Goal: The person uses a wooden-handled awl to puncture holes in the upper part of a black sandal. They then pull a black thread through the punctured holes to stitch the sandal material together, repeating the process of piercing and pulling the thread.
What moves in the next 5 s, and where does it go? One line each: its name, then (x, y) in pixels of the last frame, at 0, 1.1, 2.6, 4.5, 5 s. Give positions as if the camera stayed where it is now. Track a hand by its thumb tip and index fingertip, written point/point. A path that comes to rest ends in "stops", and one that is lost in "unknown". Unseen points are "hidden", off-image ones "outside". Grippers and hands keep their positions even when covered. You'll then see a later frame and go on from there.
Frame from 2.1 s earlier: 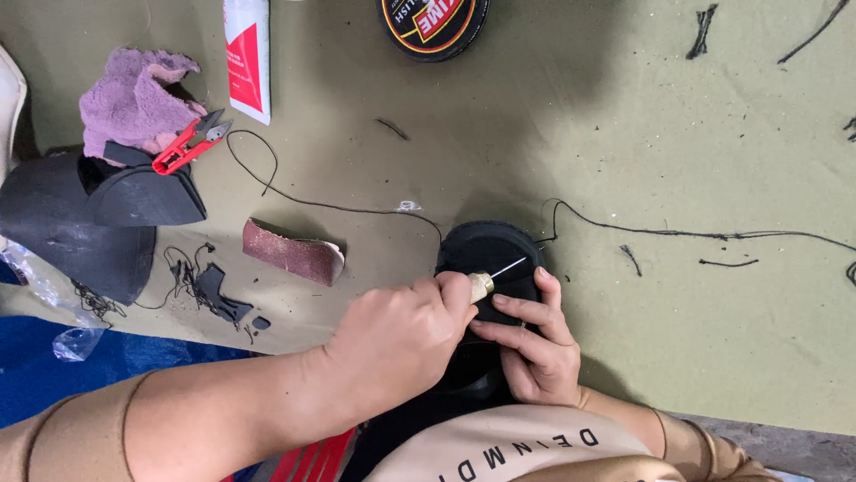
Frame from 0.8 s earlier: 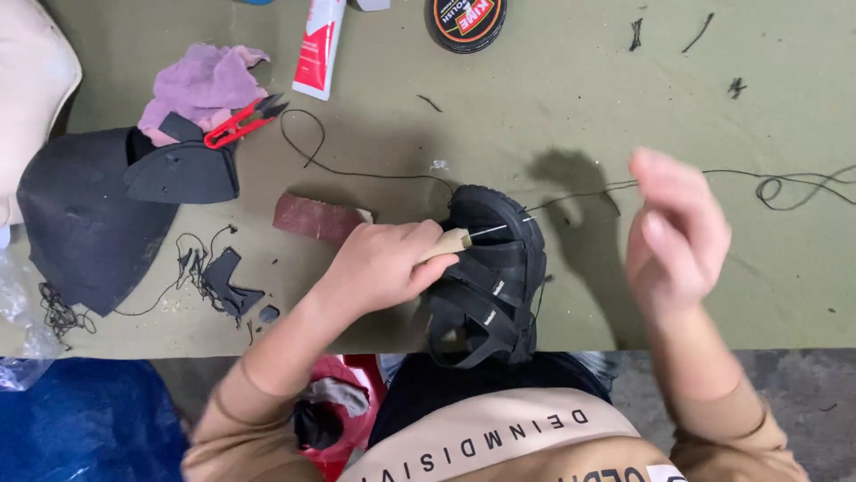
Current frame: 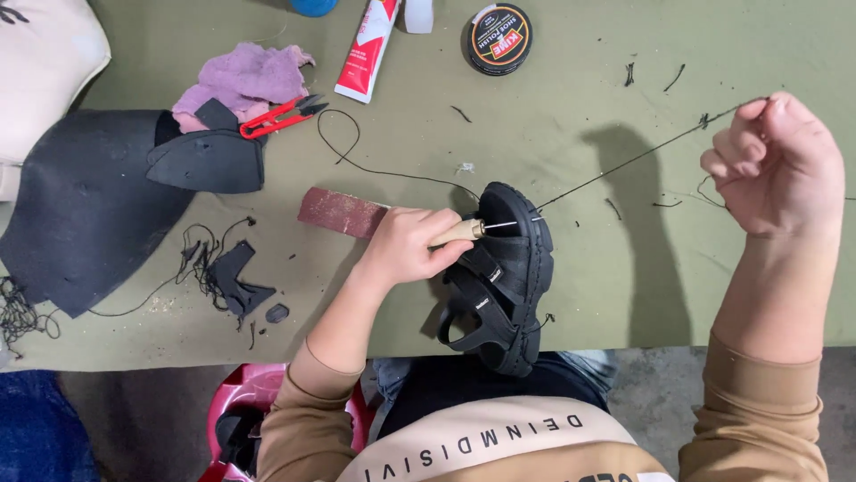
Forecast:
wooden-handled awl: (463, 232) (464, 223) (463, 227) (469, 221) (474, 218)
long black thread: (695, 129) (702, 123) (630, 214) hidden hidden
left hand: (467, 237)/(441, 235) (468, 232)/(441, 231) (464, 234)/(452, 232) (474, 232)/(457, 225) (479, 230)/(464, 223)
right hand: (770, 106)/(751, 116) (833, 81)/(819, 89) outside unknown

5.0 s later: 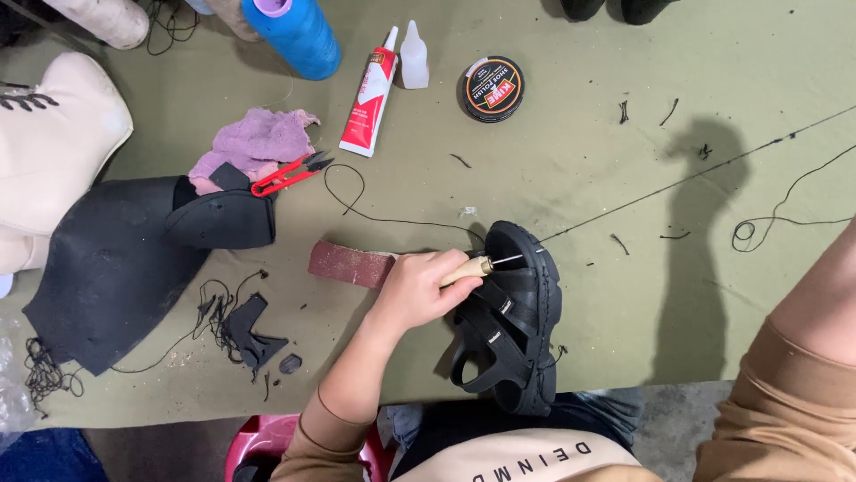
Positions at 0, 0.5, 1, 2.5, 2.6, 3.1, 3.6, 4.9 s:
black sandal: (511, 319) (507, 321) (509, 325) (508, 333) (509, 335) (509, 338) (511, 339) (512, 370)
long black thread: hidden (737, 141) (702, 109) (634, 215) (659, 205) (716, 187) (734, 182) (760, 237)
left hand: (477, 279)/(462, 272) (470, 281)/(453, 276) (469, 282)/(456, 276) (470, 283)/(454, 278) (472, 283)/(457, 277) (472, 285)/(454, 279) (472, 285)/(456, 280) (681, 277)/(720, 233)

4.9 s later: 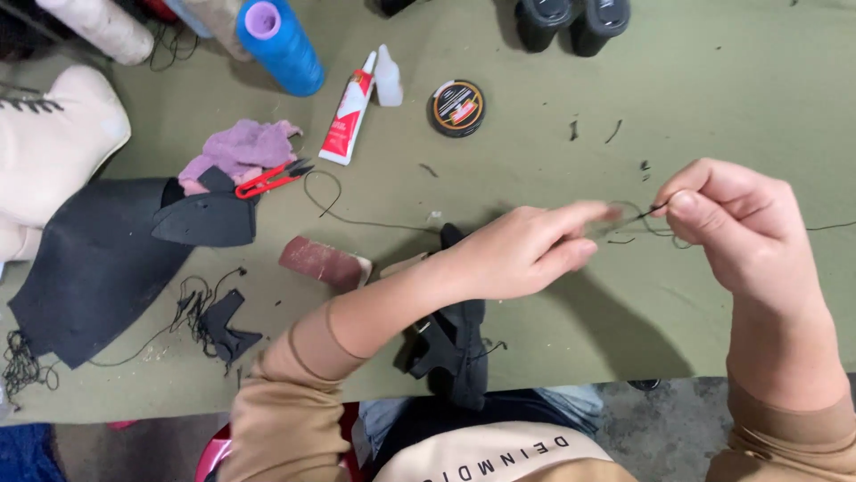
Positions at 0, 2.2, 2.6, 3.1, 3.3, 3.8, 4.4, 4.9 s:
black sandal: (452, 332) (479, 305) (486, 300) (487, 298) (497, 296) stops
wooden-handled awl: hidden (440, 277) (453, 270) (452, 268) (486, 255) stops
long black thread: (647, 213) (643, 180) (543, 211) (540, 174) (533, 175) (569, 163) (597, 154) (608, 161)
left hand: (587, 246)/(619, 211) (425, 298)/(408, 291) (438, 290)/(421, 283) (440, 287)/(424, 275) (443, 251)/(434, 224) (561, 181)/(553, 182) (594, 165)/(576, 175) (583, 175)/(568, 180)
right hand: (675, 197)/(660, 216) (723, 131)/(716, 122) (547, 198)/(535, 190) (542, 184)/(531, 177) (542, 184)/(527, 175) (577, 174)/(563, 170) (608, 163)/(590, 164) (649, 156)/(639, 160)

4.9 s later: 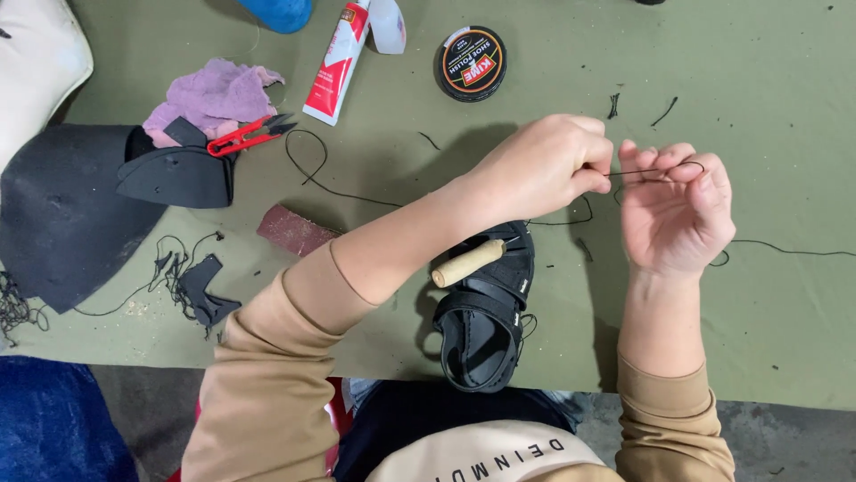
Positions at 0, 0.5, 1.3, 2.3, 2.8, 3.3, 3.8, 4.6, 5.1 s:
black sandal: (487, 301) (488, 294) (462, 301) (465, 300) (467, 301) (466, 302) (477, 302) (467, 311) (462, 326)
wooden-handled awl: (476, 258) (479, 253) (413, 260) (417, 259) (419, 264) (419, 266) (439, 267) (432, 274) (428, 298)
long black thread: (639, 171) (587, 218) (495, 240) (483, 239) (508, 248) (536, 228) (522, 221) (535, 226) (536, 234)
left hand: (605, 182)/(586, 185) (493, 281)/(452, 248) (393, 275)/(407, 242) (395, 277)/(408, 244) (401, 284)/(400, 243) (399, 284)/(401, 251) (421, 287)/(422, 261) (425, 292)/(413, 274) (420, 308)/(408, 305)
right hand: (695, 176)/(681, 180) (583, 179)/(578, 163) (497, 252)/(522, 243) (498, 250)/(482, 249) (520, 243)/(504, 222) (506, 250)/(503, 243) (485, 269)/(512, 237) (474, 265)/(502, 250) (472, 280)/(499, 268)

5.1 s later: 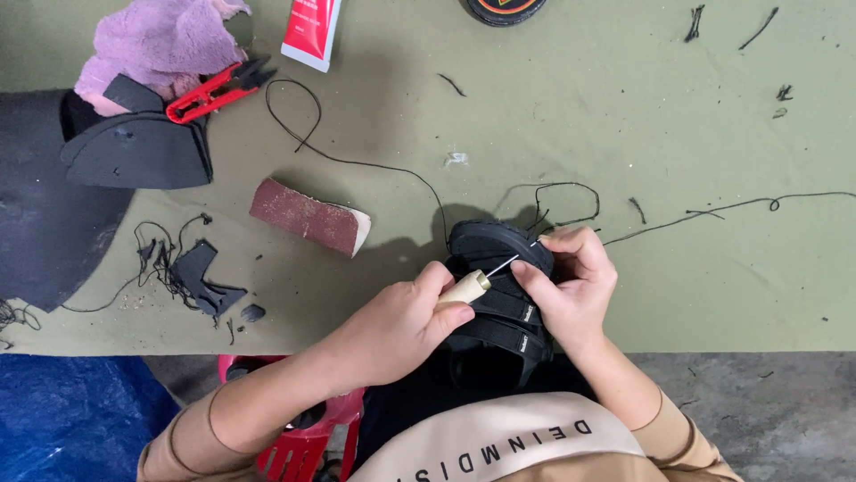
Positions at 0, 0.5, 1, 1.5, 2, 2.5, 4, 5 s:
wooden-handled awl: (467, 288) (463, 299) (468, 308) (469, 310) (463, 307) (462, 304) (456, 307) (447, 292)
long black thread: (593, 205) (595, 213) (596, 216) (597, 217) (598, 215) (599, 213) (568, 208) (568, 208)
left hand: (463, 308)/(445, 298) (461, 324)/(431, 308) (463, 327)/(444, 317) (453, 320)/(457, 332) (462, 329)/(435, 316) (462, 328)/(435, 314) (454, 330)/(431, 320) (442, 307)/(417, 296)
right hand: (514, 261)/(545, 245) (514, 268)/(541, 253) (513, 270)/(541, 248) (509, 270)/(535, 247) (511, 266)/(536, 243) (509, 265)/(536, 242) (503, 259)/(574, 225) (535, 249)/(591, 209)

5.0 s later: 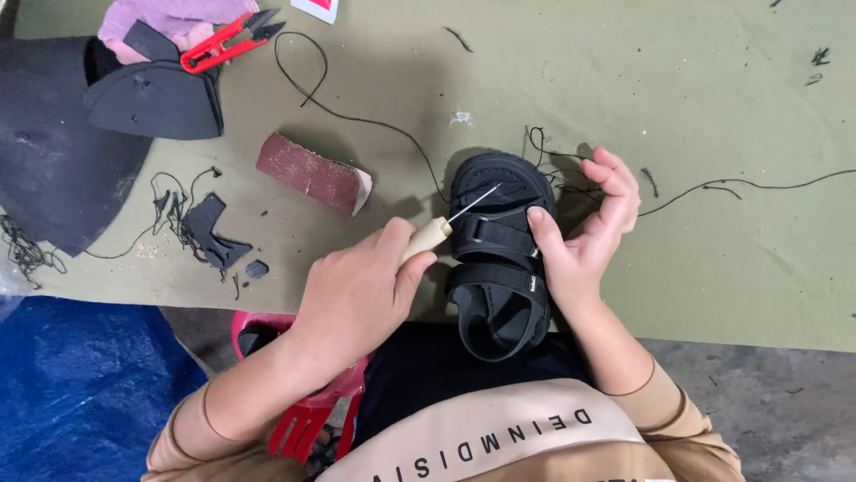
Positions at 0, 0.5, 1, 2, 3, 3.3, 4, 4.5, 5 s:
wooden-handled awl: (428, 237) (417, 185) (420, 181) hidden (322, 261) stops
long black thread: (564, 181) (564, 181) (564, 181) (225, 197) (538, 149) (558, 164) (574, 177) (592, 175) (631, 155)
left hand: (427, 258)/(404, 249) (403, 199)/(394, 193) (414, 194)/(408, 191) outside (385, 216)/(377, 179) (509, 122)/(539, 140) (506, 145)/(531, 152) (491, 147)/(502, 184) (494, 131)/(498, 170)
right hand: (527, 205)/(589, 166) (543, 197)/(522, 200) (545, 194)/(526, 184) (554, 197)/(548, 184) (539, 168)/(550, 171) (565, 147)/(557, 181) (665, 132)/(636, 163) (727, 111)/(695, 144) (699, 146)/(724, 114)

